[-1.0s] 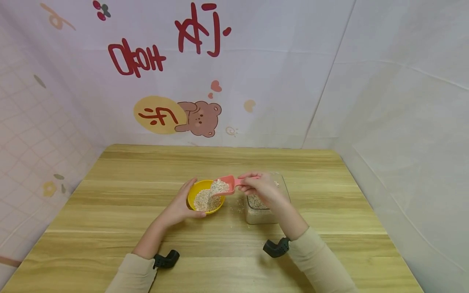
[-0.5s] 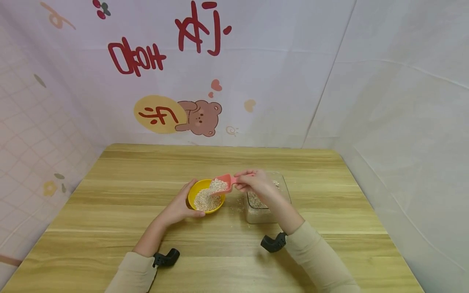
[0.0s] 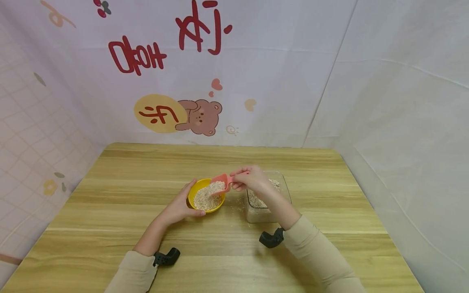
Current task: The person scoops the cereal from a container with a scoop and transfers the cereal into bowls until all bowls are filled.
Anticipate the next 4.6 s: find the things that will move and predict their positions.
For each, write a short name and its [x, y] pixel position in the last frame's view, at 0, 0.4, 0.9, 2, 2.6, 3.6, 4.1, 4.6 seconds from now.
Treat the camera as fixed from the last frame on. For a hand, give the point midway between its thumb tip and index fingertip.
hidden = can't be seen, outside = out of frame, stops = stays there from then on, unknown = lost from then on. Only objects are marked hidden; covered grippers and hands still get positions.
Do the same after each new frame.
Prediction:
pink plastic scoop: [225, 182] [225, 182] [226, 180] [228, 181] [232, 181] [257, 180] [269, 179] [275, 182]
right hand: [231, 179] [231, 179] [233, 176] [236, 176] [244, 178] [271, 178] [283, 178] [290, 180]

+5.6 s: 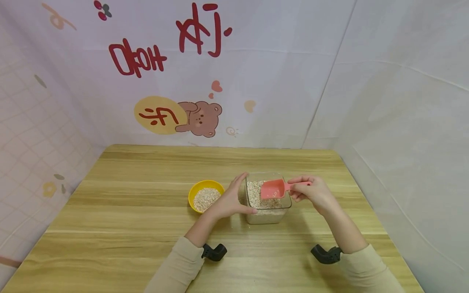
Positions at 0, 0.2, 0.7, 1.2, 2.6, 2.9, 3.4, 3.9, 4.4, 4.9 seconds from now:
pink plastic scoop: [278, 188] [278, 189] [277, 191] [272, 194] [263, 191] [264, 190] [266, 188] [268, 187] stops
right hand: [291, 187] [290, 187] [288, 190] [281, 193] [269, 187] [272, 187] [277, 185] [281, 185] stops

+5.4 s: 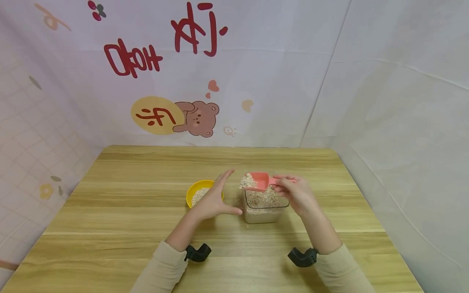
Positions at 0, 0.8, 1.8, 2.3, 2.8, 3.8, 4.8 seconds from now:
pink plastic scoop: [261, 181] [243, 181] [227, 183] [224, 183] [222, 183] [221, 182] [226, 184]
left hand: [239, 190] [218, 192] [201, 196] stops
right hand: [275, 180] [258, 179] [239, 179] [233, 180] [229, 180] [227, 178] [236, 180]

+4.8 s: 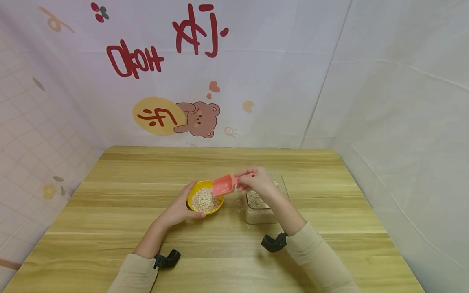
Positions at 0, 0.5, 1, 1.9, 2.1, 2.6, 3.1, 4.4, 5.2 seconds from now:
pink plastic scoop: [227, 184] [228, 184] [232, 181] [248, 179] [252, 178] [262, 178] [272, 182] [279, 185] [279, 188]
right hand: [237, 180] [239, 180] [244, 178] [261, 176] [266, 176] [276, 177] [286, 180] [291, 184] [288, 186]

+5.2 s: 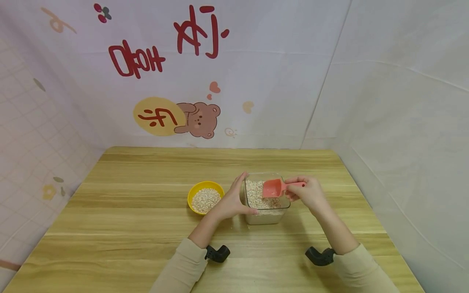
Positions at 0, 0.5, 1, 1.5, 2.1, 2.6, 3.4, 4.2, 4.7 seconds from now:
pink plastic scoop: [278, 188] [271, 189] [265, 188] [260, 186] [261, 187] [262, 186] [266, 186] [269, 184] [269, 180]
right hand: [286, 186] [279, 187] [271, 186] [265, 182] [266, 183] [272, 182] [278, 182] [282, 182] [283, 179]

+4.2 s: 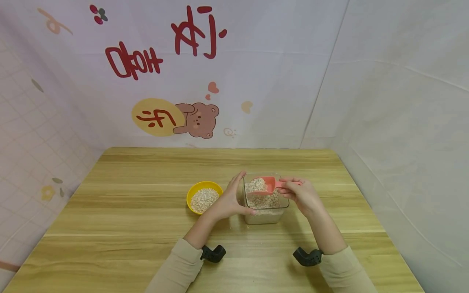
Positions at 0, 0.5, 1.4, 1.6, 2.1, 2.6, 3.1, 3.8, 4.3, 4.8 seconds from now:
pink plastic scoop: [268, 185] [268, 181] [254, 179] [249, 180] [241, 179] [234, 179] [228, 181] [224, 182] stops
right hand: [281, 182] [282, 179] [268, 177] [263, 178] [255, 177] [247, 175] [241, 176] [234, 177] [231, 178] [228, 178]

